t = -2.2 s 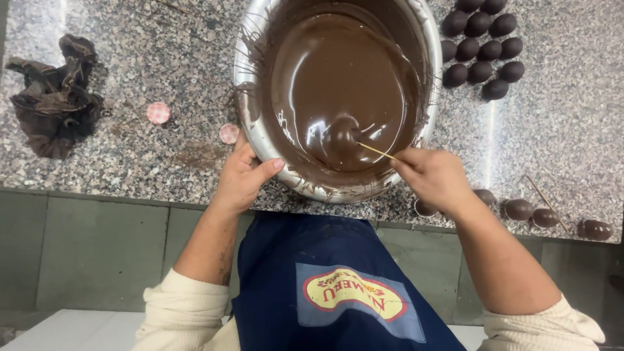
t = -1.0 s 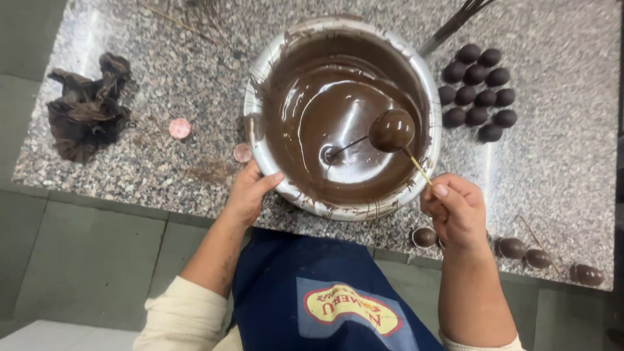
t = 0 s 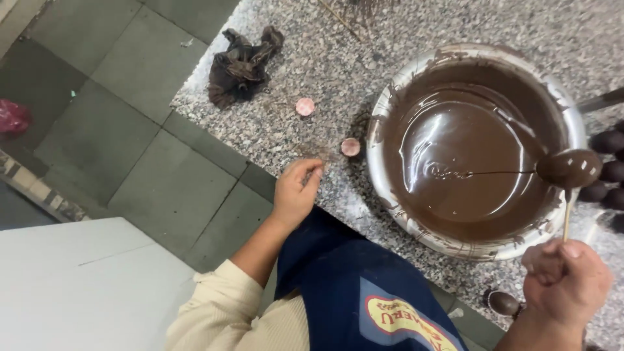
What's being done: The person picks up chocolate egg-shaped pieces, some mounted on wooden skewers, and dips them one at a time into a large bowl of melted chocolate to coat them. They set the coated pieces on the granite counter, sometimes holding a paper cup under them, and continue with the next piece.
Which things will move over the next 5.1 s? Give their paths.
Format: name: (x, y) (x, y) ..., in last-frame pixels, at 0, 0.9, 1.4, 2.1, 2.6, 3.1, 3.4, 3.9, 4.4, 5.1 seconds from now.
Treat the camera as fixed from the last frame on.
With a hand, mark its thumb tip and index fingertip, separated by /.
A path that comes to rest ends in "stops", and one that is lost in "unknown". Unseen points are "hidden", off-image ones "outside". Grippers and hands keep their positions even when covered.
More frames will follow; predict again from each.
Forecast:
chocolate egg on a wooden skewer: (570, 169) (569, 171) (562, 173) (559, 182) (557, 177) (562, 188) (563, 186) (561, 182) (558, 185) (545, 183)
white fluted paper cup: hidden hidden hidden (318, 114) (320, 118) (323, 122) (324, 124) hidden hidden (340, 133)
pink checkered paper cup: (350, 147) (334, 137) (326, 131) (294, 119) hidden hidden hidden (288, 127) stops
left hand: (318, 168)/(320, 163) (350, 143)/(352, 138) (323, 125)/(318, 125) (289, 111)/(285, 112) (316, 113)/(318, 114) (321, 123)/(321, 117) (326, 129)/(327, 119) (337, 127)/(339, 125) (334, 133)/(342, 126) (331, 143)/(347, 126)
right hand: (571, 251)/(551, 259) (569, 253)/(552, 260) (566, 258)/(549, 264) (563, 264)/(546, 270) (557, 264)/(543, 271) (560, 271)/(545, 279) (562, 269)/(545, 275) (563, 263)/(545, 269) (558, 267)/(543, 271) (550, 262)/(535, 267)

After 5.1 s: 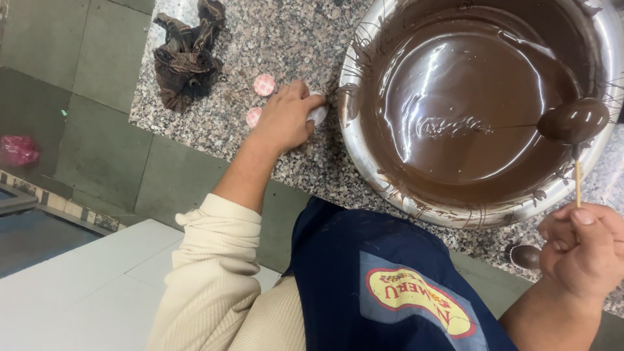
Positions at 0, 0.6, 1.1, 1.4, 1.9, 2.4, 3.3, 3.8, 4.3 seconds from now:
chocolate egg on a wooden skewer: (574, 121) (570, 122) (577, 123) (570, 122) (566, 123) (559, 121) (557, 122) (567, 122) (569, 121)
white fluted paper cup: (316, 110) (315, 109) (314, 107) (318, 104) (317, 106) (317, 112) (319, 110) (317, 106) (310, 98)
left hand: (308, 125)/(322, 100) (312, 129)/(326, 99) (308, 107)/(312, 90) (314, 113)/(318, 107) (310, 113)/(320, 103) (318, 123)/(323, 98) (317, 108)/(324, 98) (324, 116)/(323, 88) (311, 108)/(304, 85)
right hand: (584, 218)/(565, 226) (580, 219)/(560, 226) (589, 220)/(566, 227) (586, 218)/(564, 223) (579, 217)/(558, 223) (571, 216)/(554, 223) (569, 216)/(552, 221) (578, 218)/(560, 223) (582, 222)/(567, 218)

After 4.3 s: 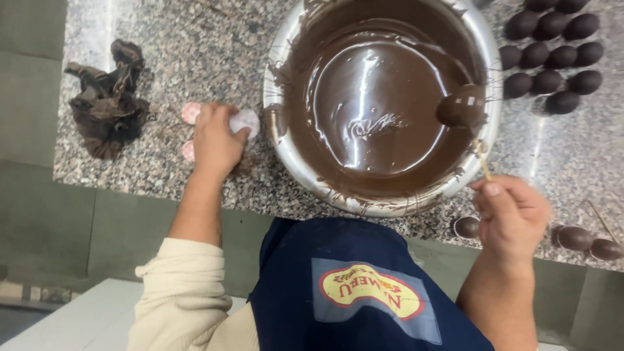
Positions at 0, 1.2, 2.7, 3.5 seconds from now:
chocolate egg on a wooden skewer: (462, 106) (459, 92) (456, 89) (475, 71)
white fluted paper cup: (244, 123) (228, 141) (325, 116) (349, 107)
left hand: (247, 132)/(235, 112) (224, 138)/(225, 120) (287, 105)/(321, 93) (311, 92)/(346, 83)
right hand: (492, 189)/(481, 188) (482, 161)/(473, 161) (490, 175)/(482, 169) (498, 159)/(495, 153)

